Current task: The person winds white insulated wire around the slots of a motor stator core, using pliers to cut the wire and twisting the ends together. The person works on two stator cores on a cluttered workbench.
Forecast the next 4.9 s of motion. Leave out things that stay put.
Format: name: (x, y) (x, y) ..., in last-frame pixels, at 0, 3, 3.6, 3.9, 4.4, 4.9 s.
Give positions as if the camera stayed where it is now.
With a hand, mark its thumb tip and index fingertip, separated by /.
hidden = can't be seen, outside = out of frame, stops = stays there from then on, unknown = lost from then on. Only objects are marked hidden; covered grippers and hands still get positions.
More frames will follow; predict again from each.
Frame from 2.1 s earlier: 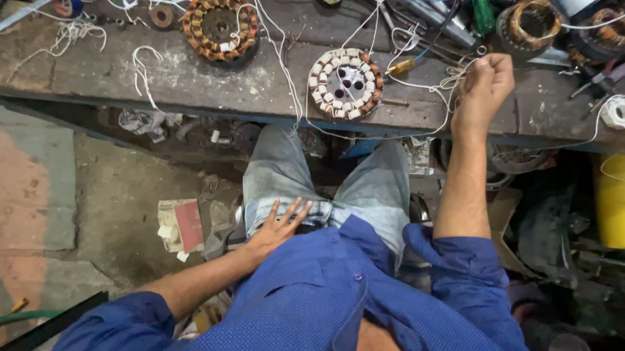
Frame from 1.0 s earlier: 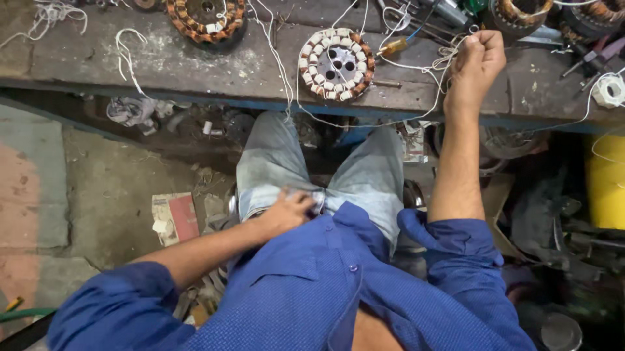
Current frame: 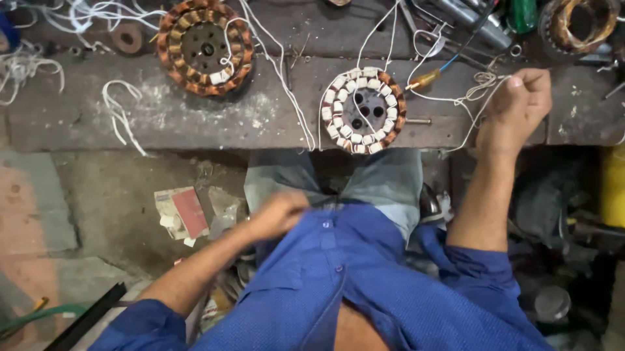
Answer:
long thin white wire: (467, 132) (316, 214) (290, 193) (342, 162) (338, 203) (289, 200)
left hand: (304, 218)/(306, 211) (395, 226)/(410, 165) (358, 219)/(350, 211) (339, 224)/(336, 208) (347, 240)/(347, 231) (401, 208)/(410, 201)
right hand: (518, 78)/(517, 87) (373, 238)/(354, 236) (425, 179)/(423, 172) (444, 189)/(443, 185) (432, 206)/(426, 200) (410, 198)/(410, 193)

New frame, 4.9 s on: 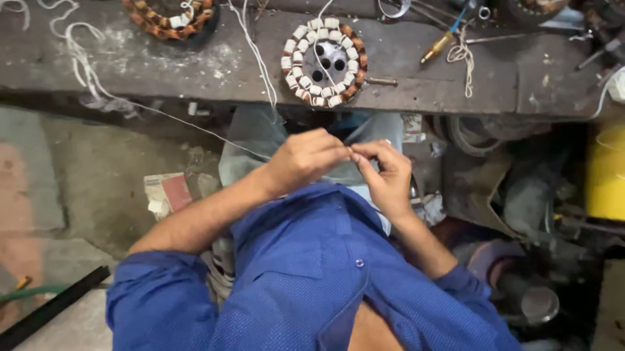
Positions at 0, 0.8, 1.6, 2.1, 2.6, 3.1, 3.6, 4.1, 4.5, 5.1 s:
long thin white wire: (220, 137) (234, 127) (218, 126) (215, 127) (226, 122) (228, 124) (264, 124) (272, 122) (206, 108) (200, 108)
left hand: (339, 160)/(347, 151) (336, 193)/(315, 194) (315, 121)/(332, 102) (308, 119)/(322, 106) (332, 158)/(326, 135) (329, 133)/(332, 134) (278, 46)/(277, 48) (280, 49)/(276, 49) (282, 49)/(277, 50) (314, 85)/(322, 62)
right hand: (355, 157)/(355, 151) (354, 143)/(356, 137) (355, 141)/(352, 149) (353, 132)/(350, 137) (345, 153)/(344, 153) (354, 138)/(357, 134) (349, 122)/(353, 124) (356, 118)/(361, 122) (349, 116)/(353, 119) (355, 115)/(357, 116)

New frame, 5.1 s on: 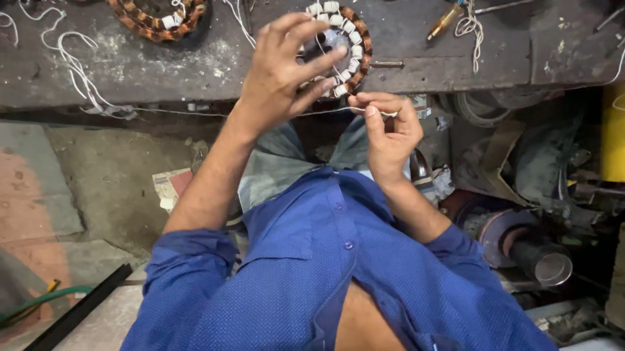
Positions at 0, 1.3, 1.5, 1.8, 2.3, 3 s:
left hand: (325, 79)/(331, 54) (333, 84)/(334, 74) (334, 87)/(337, 77) (323, 80)/(326, 72) (334, 88)/(337, 77) (338, 82)/(335, 76)
right hand: (370, 106)/(372, 106) (357, 96)/(360, 92) (357, 96)/(360, 91) (357, 95)/(360, 92) (353, 97)/(357, 95) (350, 99)/(351, 99)

